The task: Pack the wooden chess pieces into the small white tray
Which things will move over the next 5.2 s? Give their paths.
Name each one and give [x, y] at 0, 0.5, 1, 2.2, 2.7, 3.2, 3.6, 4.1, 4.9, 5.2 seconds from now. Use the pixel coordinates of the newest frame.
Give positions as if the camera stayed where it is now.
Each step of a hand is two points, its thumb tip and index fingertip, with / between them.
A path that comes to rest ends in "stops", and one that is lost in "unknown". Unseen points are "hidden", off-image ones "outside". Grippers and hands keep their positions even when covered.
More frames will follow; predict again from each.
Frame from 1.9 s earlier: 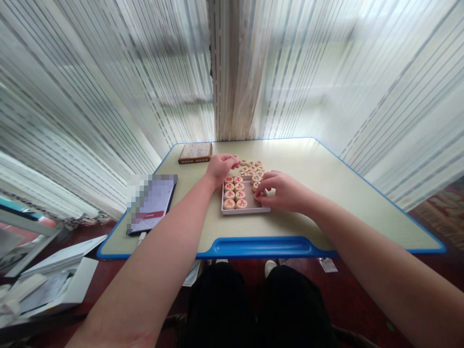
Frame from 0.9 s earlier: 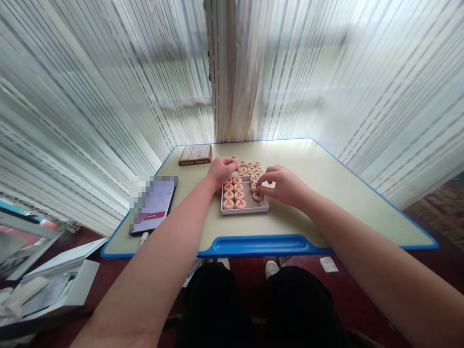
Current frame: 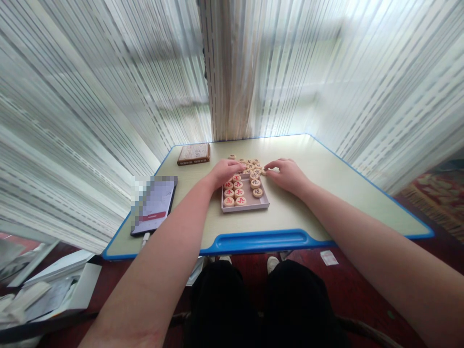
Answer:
left hand: [248, 167]/[247, 169] [250, 162]/[247, 172] [245, 157]/[241, 169] [247, 150]/[251, 166] [241, 149]/[244, 167] [225, 141]/[238, 161] [228, 142]/[240, 161] [231, 143]/[241, 162] [248, 172]/[245, 173] [244, 169]/[243, 172]
right hand: [267, 170]/[264, 168] [264, 171]/[263, 169] [264, 171]/[263, 169] [264, 169]/[259, 168] [265, 171]/[261, 169] [268, 163]/[262, 159] [258, 162]/[251, 160] [256, 165]/[253, 166] [262, 162]/[261, 159] [259, 163]/[259, 165]

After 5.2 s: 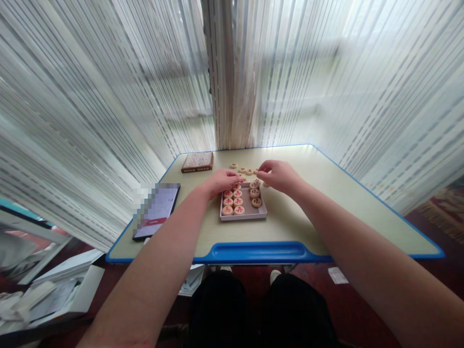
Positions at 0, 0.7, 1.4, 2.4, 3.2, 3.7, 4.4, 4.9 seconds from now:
round wooden chess piece with black character: [259, 173] [252, 190] [241, 205] stops
round wooden chess piece with black character: hidden hidden hidden hidden [259, 177] [260, 176] [240, 198] [237, 213]
right hand: [258, 174]/[258, 176] [251, 186]/[248, 183] [244, 207]/[240, 206] [240, 206]/[237, 204] [256, 174]/[257, 173] [257, 174]/[258, 175] [239, 200]/[236, 198] [236, 211]/[234, 214]

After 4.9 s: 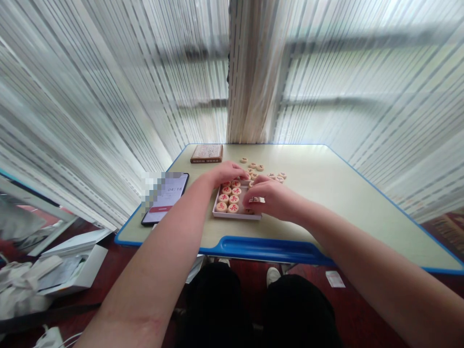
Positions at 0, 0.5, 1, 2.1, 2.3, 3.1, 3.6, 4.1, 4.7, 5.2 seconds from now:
right hand: [248, 205]/[245, 208] [246, 205]/[241, 210] [249, 203]/[241, 211] [256, 200]/[251, 201] [257, 199]/[250, 200] [255, 192]/[250, 194] [279, 171]/[277, 170] [285, 173]/[281, 171] [280, 175]/[277, 176] [279, 176]/[279, 176]

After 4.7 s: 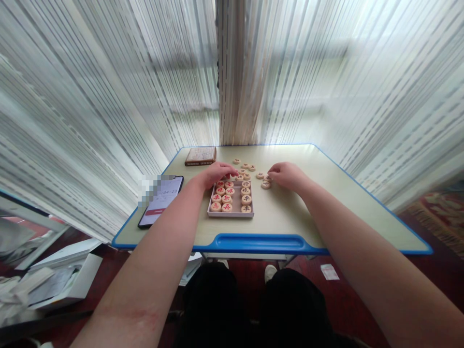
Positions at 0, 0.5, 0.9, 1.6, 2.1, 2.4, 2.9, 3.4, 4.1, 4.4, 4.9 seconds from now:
round wooden chess piece with black character: [266, 185] [267, 184] [265, 186] [260, 187] [262, 189] [260, 189] [260, 187] [246, 204] [246, 205] [248, 210] [248, 210]
left hand: [239, 172]/[238, 175] [239, 170]/[237, 175] [239, 161]/[237, 175] [241, 162]/[239, 176] [240, 164]/[241, 175] [242, 170]/[242, 174] stops
right hand: [271, 174]/[268, 175] [270, 175]/[270, 175] [264, 180]/[265, 180] [257, 187]/[260, 182] [264, 188]/[263, 187] [263, 191]/[260, 188] [260, 188]/[260, 185] [250, 210]/[246, 205] [250, 210]/[246, 210] [253, 180]/[252, 185] [260, 175]/[254, 170]

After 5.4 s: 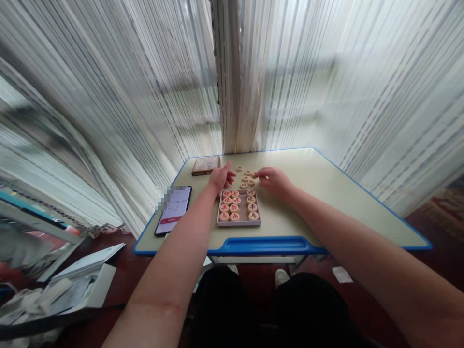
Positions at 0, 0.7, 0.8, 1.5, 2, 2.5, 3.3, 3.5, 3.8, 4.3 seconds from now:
round wooden chess piece: [240, 169] [243, 168] [244, 167] [241, 194] [241, 195] [240, 203] [239, 203] [238, 201] [237, 199] hidden
right hand: [260, 175]/[251, 175] [242, 170]/[242, 170] [242, 171]/[241, 167] [240, 195]/[239, 191] [242, 198]/[241, 192] [242, 203]/[240, 200] [243, 207]/[241, 205] [241, 204]/[240, 201] [236, 201]/[234, 198] [238, 201]/[232, 201]

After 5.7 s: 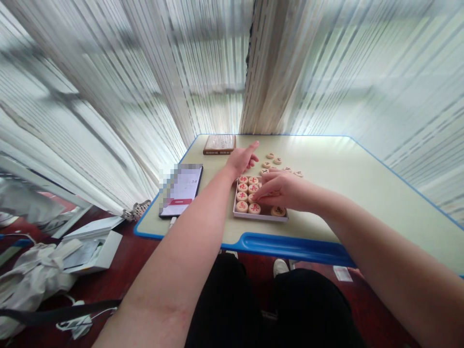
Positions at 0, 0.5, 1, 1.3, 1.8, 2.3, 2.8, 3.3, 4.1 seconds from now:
left hand: [256, 135]/[258, 160] [257, 135]/[259, 161] [259, 137]/[259, 161] [259, 137]/[259, 161] [261, 144]/[258, 161] [262, 147]/[258, 161] [261, 146]/[258, 162] [260, 157]/[259, 166] [264, 161]/[261, 170]
right hand: [258, 200]/[251, 201] [257, 198]/[252, 199] [258, 199]/[253, 200] [263, 192]/[257, 193] [259, 207]/[256, 209] [257, 208]/[255, 209] [258, 204]/[254, 208] [289, 166]/[287, 159] [264, 180]/[261, 181]

